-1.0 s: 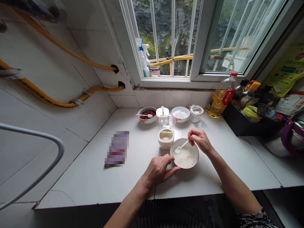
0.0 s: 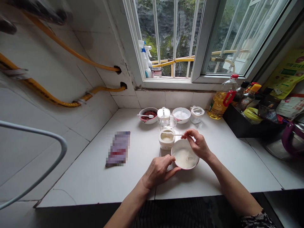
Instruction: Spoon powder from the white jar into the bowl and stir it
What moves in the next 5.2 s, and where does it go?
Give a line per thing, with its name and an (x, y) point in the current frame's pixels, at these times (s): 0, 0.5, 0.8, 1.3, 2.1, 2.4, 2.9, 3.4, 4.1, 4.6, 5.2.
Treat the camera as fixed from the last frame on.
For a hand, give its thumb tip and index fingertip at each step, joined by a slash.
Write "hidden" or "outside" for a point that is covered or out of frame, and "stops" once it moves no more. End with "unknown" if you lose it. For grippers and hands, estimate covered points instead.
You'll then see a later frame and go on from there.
small white plastic spoon: (176, 136) (186, 145) (183, 155) (185, 148) (177, 132) (176, 134) (187, 155) (187, 149) (187, 147) (180, 135) (183, 135)
right hand: (186, 135)/(184, 137) (194, 138)/(193, 141) (187, 150)/(187, 153) (192, 140)/(191, 141) (188, 133)/(187, 134) (187, 136)/(185, 139) (191, 148)/(190, 152) (193, 140)/(192, 141) (193, 138)/(192, 140) (190, 133)/(189, 133) (193, 134)/(191, 133)

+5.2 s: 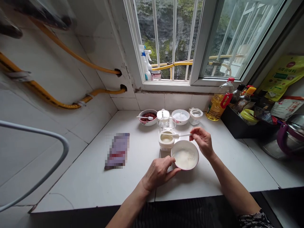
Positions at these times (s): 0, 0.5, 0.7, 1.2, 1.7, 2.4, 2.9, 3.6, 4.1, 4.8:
small white plastic spoon: (182, 136) (180, 153) (183, 149) (184, 149) (184, 151) (185, 146) (180, 136) (184, 145) (182, 149) (182, 140)
right hand: (192, 134)/(190, 134) (187, 146)/(184, 150) (190, 140)/(188, 143) (190, 142)/(189, 145) (190, 143)/(188, 146) (193, 138)/(192, 139) (190, 134)/(188, 134) (193, 140)/(191, 144) (190, 143)/(188, 145) (191, 136)/(190, 136)

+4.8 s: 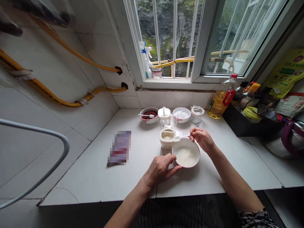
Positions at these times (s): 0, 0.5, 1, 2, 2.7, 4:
small white plastic spoon: (183, 137) (176, 136) (184, 154) (185, 143) (176, 136) (186, 147)
right hand: (192, 134)/(191, 134) (186, 137)/(182, 140) (189, 147)/(188, 151) (195, 136)/(193, 137) (186, 136)/(184, 139) (193, 137)/(192, 139)

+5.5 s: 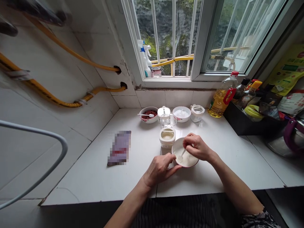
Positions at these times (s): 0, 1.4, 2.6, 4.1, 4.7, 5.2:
small white plastic spoon: (183, 153) (175, 135) (185, 146) (180, 135) (182, 148) (184, 147)
right hand: (188, 146)/(187, 150) (186, 137)/(182, 140) (192, 140)/(190, 143) (192, 136)/(189, 139) (189, 143)/(188, 148) (191, 141)/(190, 144)

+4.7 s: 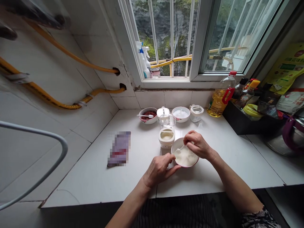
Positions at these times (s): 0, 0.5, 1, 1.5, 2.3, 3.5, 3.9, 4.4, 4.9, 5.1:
small white plastic spoon: (181, 148) (183, 147) (185, 146) (182, 151) (179, 134) (186, 152) (188, 145) (179, 134) (176, 133) (182, 135)
right hand: (189, 143)/(187, 148) (191, 141)/(189, 144) (192, 138)/(190, 141) (189, 144)/(188, 148) (189, 132)/(188, 133) (190, 144)/(188, 148) (192, 136)/(191, 139) (189, 131)/(188, 131) (187, 136)/(182, 136) (194, 132)/(191, 133)

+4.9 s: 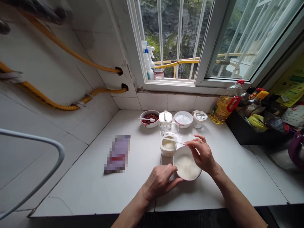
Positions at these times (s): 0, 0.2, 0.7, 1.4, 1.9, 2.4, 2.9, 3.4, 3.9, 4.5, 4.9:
small white plastic spoon: (180, 142) (186, 146) (184, 162) (182, 145) (178, 142) (187, 154) (186, 155) (182, 143) (178, 141) (190, 155) (188, 156)
right hand: (190, 146)/(185, 147) (198, 143)/(195, 143) (191, 155)/(187, 159) (192, 141)/(191, 141) (190, 145)/(187, 146) (195, 146)/(194, 148) (193, 148)/(192, 151) (192, 140)/(191, 141) (191, 145)/(187, 145) (195, 149)/(193, 153) (195, 149)/(193, 151)

